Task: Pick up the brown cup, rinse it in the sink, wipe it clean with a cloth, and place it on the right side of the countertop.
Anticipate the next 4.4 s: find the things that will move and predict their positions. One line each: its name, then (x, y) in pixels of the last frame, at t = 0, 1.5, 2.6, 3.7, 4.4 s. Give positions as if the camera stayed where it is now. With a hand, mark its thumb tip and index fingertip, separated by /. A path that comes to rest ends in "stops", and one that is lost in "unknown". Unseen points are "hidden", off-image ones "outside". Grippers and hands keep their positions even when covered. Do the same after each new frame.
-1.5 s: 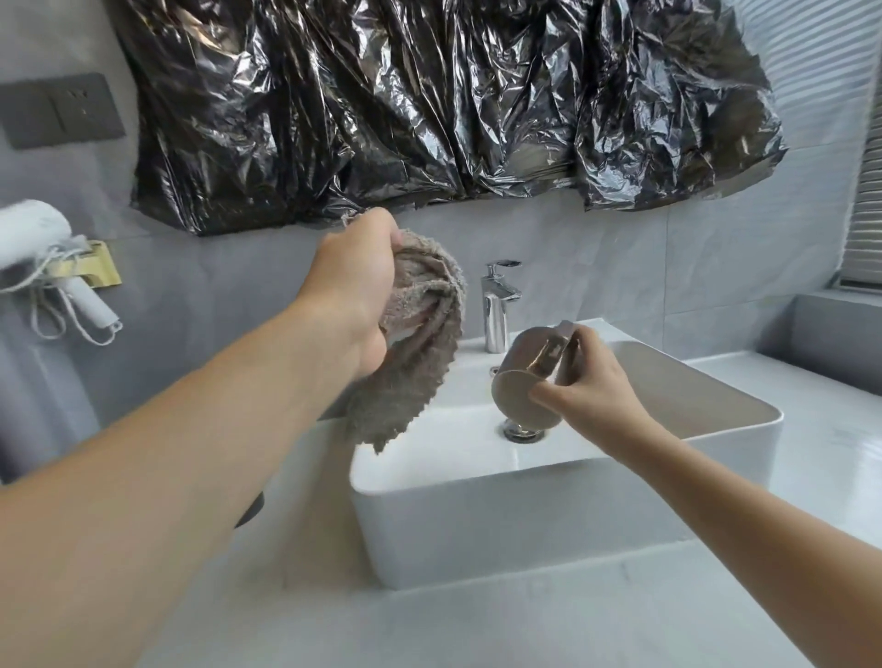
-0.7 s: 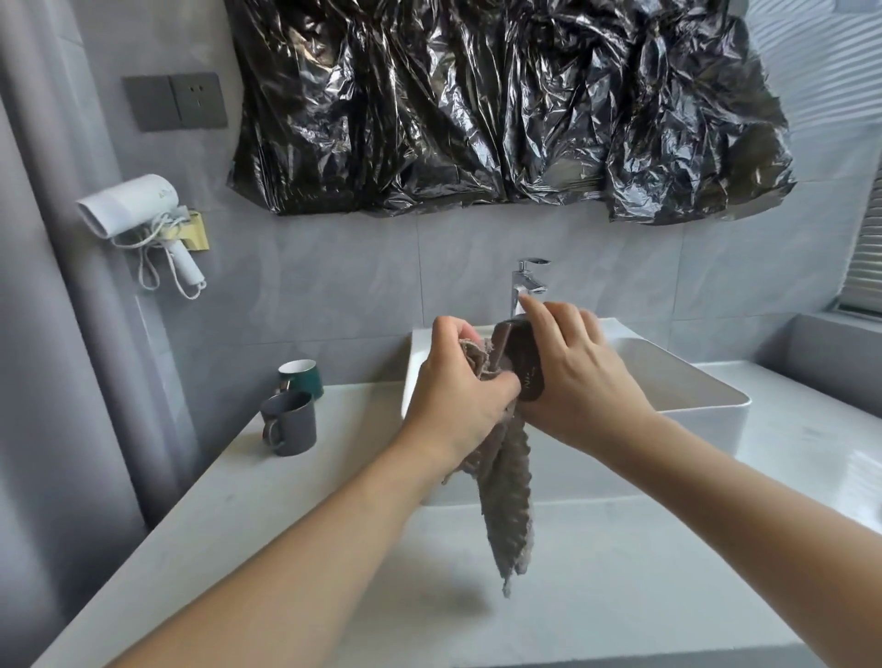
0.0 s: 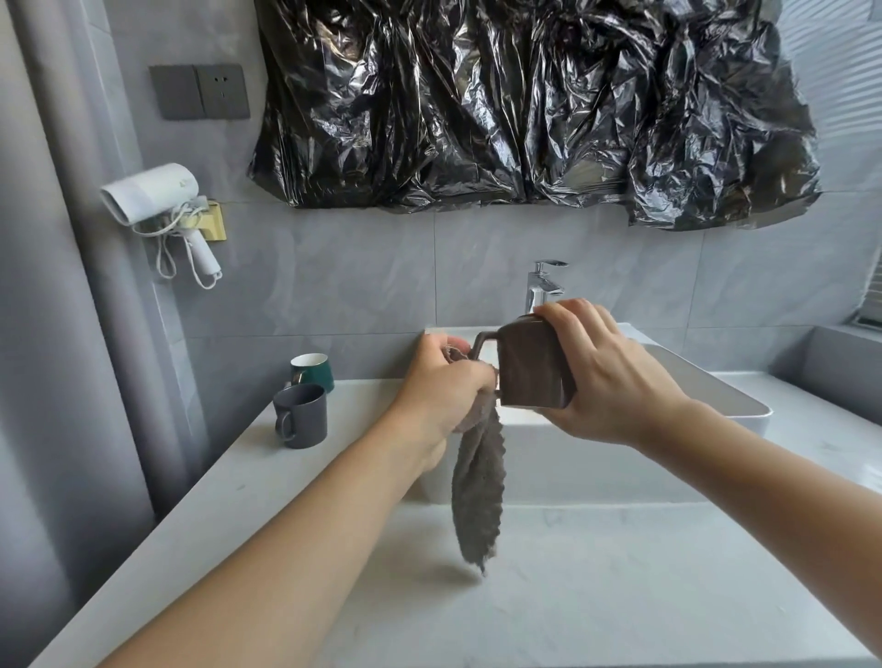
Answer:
brown cup: (532, 364) (546, 371) (543, 383) (584, 387) (581, 387)
gray-brown cloth: (477, 461) (498, 447) (494, 442) (487, 399) (547, 424)
left hand: (494, 374)/(474, 348) (503, 376)/(507, 391) (473, 365)/(496, 332) (478, 333)/(487, 302) (533, 420)/(570, 396)
right hand: (526, 385)/(535, 313) (546, 389)/(553, 319) (535, 408)/(546, 331) (593, 391)/(595, 336) (576, 396)/(582, 345)

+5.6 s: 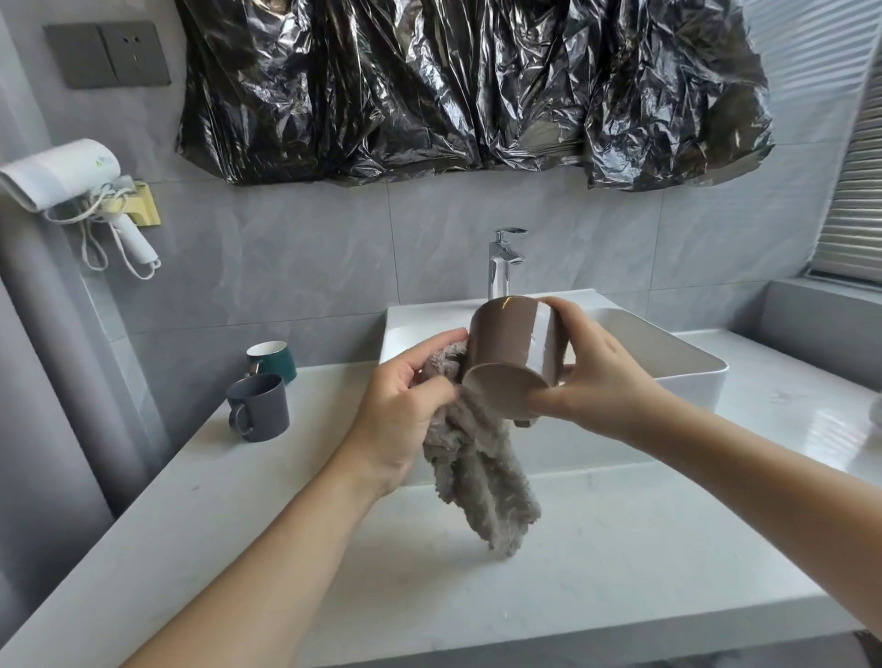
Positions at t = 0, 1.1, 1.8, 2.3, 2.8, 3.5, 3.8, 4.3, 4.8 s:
brown cup: (513, 357) (535, 363) (512, 363) (532, 341) (516, 358) (513, 368) (513, 375) (521, 402) (515, 392)
gray-brown cloth: (475, 455) (474, 466) (465, 462) (491, 410) (472, 466) (462, 469) (474, 440) (464, 495) (476, 495)
left hand: (462, 389)/(472, 335) (491, 418)/(533, 370) (489, 388)/(485, 320) (452, 350)/(467, 299) (497, 380)/(484, 308) (451, 399)/(431, 358) (488, 348)/(493, 346) (482, 440)/(505, 346) (470, 431)/(468, 383)
right hand: (518, 394)/(522, 301) (515, 413)/(522, 310) (500, 415)/(508, 297) (524, 368)/(539, 306) (512, 393)/(512, 305) (531, 408)/(521, 317) (521, 418)/(506, 325) (507, 450)/(505, 348) (524, 436)/(518, 360)

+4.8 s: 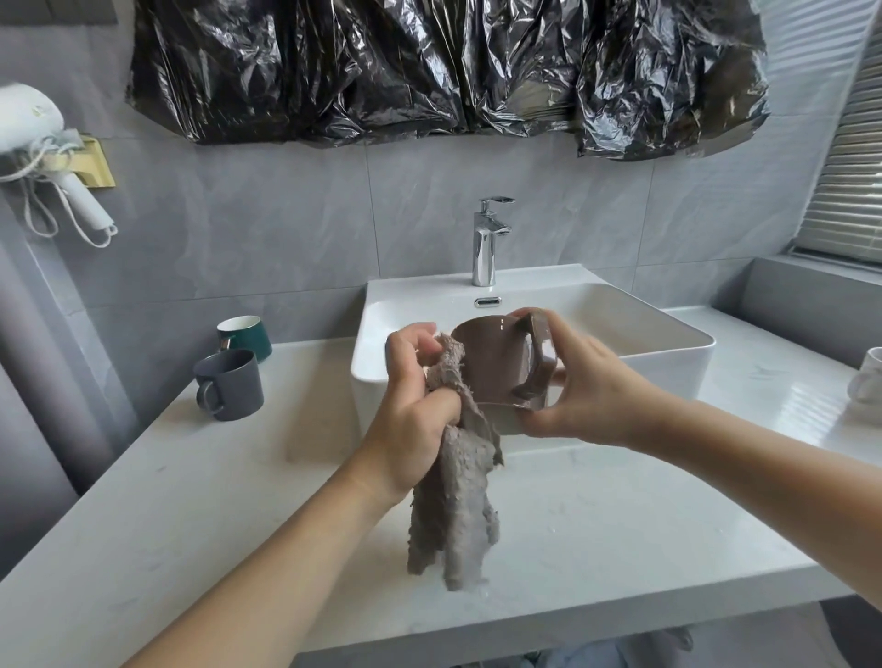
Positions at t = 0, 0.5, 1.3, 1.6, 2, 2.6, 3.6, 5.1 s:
brown cup: (499, 366) (512, 375) (536, 435) (541, 451) (527, 451) (521, 414) (568, 437) (552, 453)
gray-brown cloth: (456, 475) (457, 475) (421, 493) (405, 530) (436, 533) (436, 533) (436, 533) (478, 493)
left hand: (451, 408)/(449, 357) (467, 372)/(489, 360) (427, 406)/(448, 403) (445, 462)/(466, 450) (528, 460)/(528, 425) (541, 435)/(502, 384) (597, 471)/(546, 400) (522, 450)/(537, 423)
right hand: (508, 413)/(503, 333) (512, 426)/(491, 330) (563, 482)/(533, 376) (563, 507)/(544, 400) (536, 496)/(530, 392) (576, 469)/(562, 423) (604, 431)/(618, 494) (578, 437)/(588, 492)

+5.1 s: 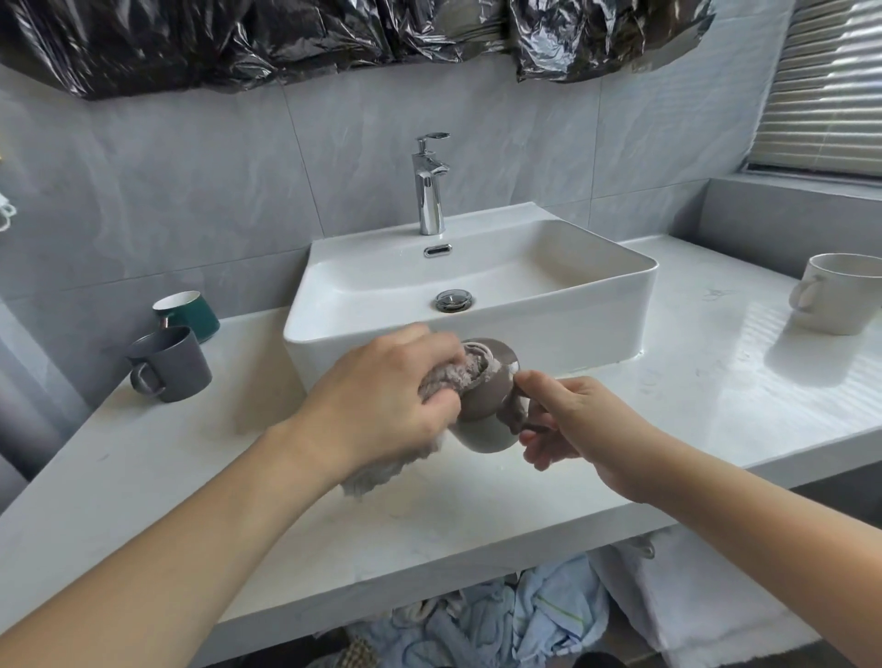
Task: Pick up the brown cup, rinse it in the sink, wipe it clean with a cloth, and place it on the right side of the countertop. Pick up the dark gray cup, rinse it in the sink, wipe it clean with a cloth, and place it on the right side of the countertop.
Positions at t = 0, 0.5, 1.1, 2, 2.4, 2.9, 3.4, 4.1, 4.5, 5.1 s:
brown cup: (487, 393) (488, 395) (478, 369) (521, 377) (539, 337) (668, 217) (735, 259) (741, 284) stops
gray-brown cloth: (411, 441) (449, 397) (396, 412) (389, 428) (370, 457) stops
left hand: (448, 392)/(466, 363) (470, 374)/(489, 362) (421, 347)/(428, 345) (397, 420)/(410, 406) (500, 392)/(489, 266) (630, 161)/(629, 168) (750, 230)/(733, 239) (747, 258)/(746, 264) (657, 228)/(650, 221) (377, 216)/(378, 215)
right hand: (512, 373)/(523, 426) (501, 378)/(516, 431) (525, 355)/(544, 414) (567, 356)/(603, 417) (607, 315)/(650, 366) (777, 169)/(736, 250) (790, 247)/(754, 280) (774, 277)/(753, 304) (758, 245)/(750, 233) (437, 200)/(437, 187)

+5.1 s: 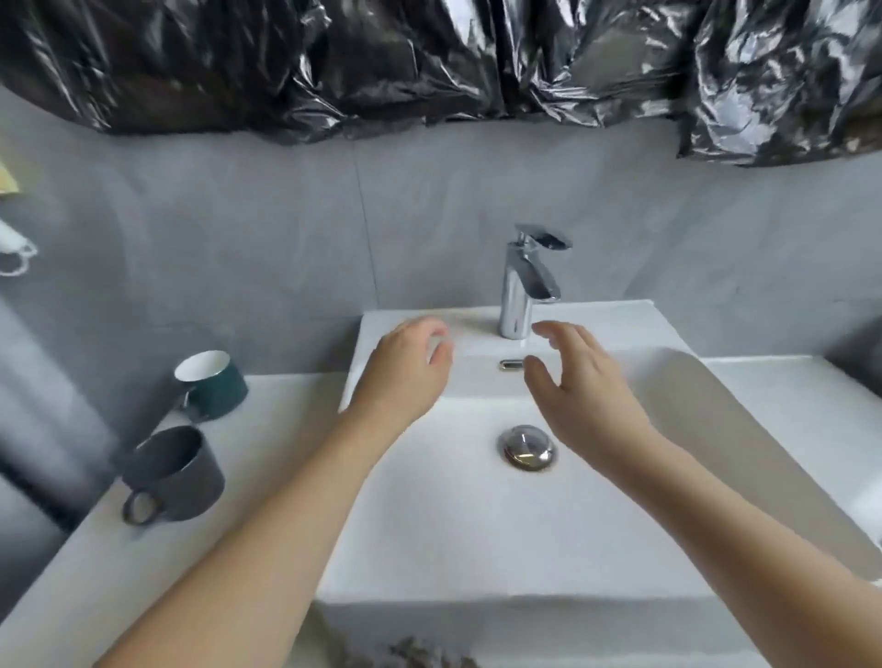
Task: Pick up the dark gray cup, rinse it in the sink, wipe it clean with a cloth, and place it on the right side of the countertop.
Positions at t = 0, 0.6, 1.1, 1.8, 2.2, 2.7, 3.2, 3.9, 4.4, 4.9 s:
dark gray cup: (174, 475) (174, 475) (191, 438) (517, 377) (533, 378) (537, 374) (557, 394) (578, 346) (558, 355) (550, 362)
chrome faucet handle: (542, 237) (542, 237) (542, 237) (542, 237) (545, 241) (528, 225) stops
left hand: (442, 345)/(444, 336) (68, 430)/(84, 440) (154, 409)/(149, 436) (484, 366)/(487, 392) (537, 253)/(532, 220) (507, 247)/(512, 221) (515, 357)/(523, 385) (543, 321)/(546, 348) (516, 338)/(520, 360) (519, 339)/(514, 357)
right hand: (532, 359)/(534, 327) (180, 434)/(191, 459) (210, 412)/(201, 426) (538, 339)/(532, 379) (551, 357)/(553, 373) (562, 344)/(543, 375) (574, 348)/(563, 388) (592, 307)/(601, 328) (572, 320)/(566, 352) (564, 359)/(562, 369)

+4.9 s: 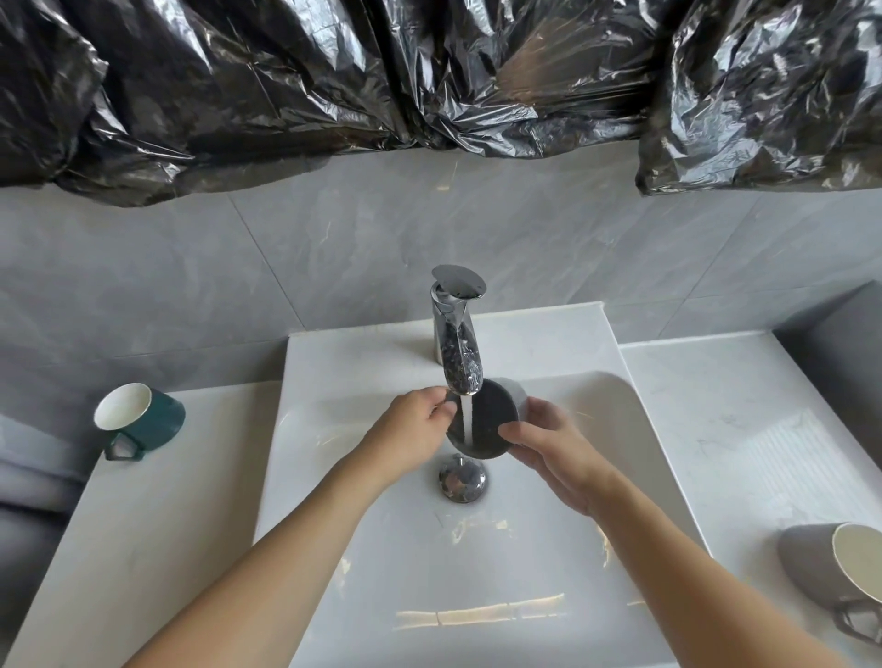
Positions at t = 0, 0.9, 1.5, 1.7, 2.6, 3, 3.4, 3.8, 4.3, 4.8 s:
dark gray cup: (485, 419) (473, 428) (477, 430) (471, 424) (458, 439) (468, 438) (474, 442) (476, 436) (483, 452) (460, 462)
left hand: (452, 403)/(447, 421) (441, 421)/(458, 392) (434, 446)/(462, 397) (439, 434)/(461, 388) (462, 444)/(443, 405) (458, 461)/(455, 402) (474, 480)/(465, 404) (482, 440)/(454, 409) (482, 487)/(490, 403) (436, 490)/(476, 420)
right hand: (495, 435)/(500, 417) (477, 461)/(475, 404) (482, 433)/(470, 413) (473, 433)/(475, 402) (473, 429)/(489, 403) (484, 431)/(462, 423) (499, 426)/(481, 430) (494, 447)/(479, 431) (481, 501)/(507, 403) (467, 500)/(482, 445)

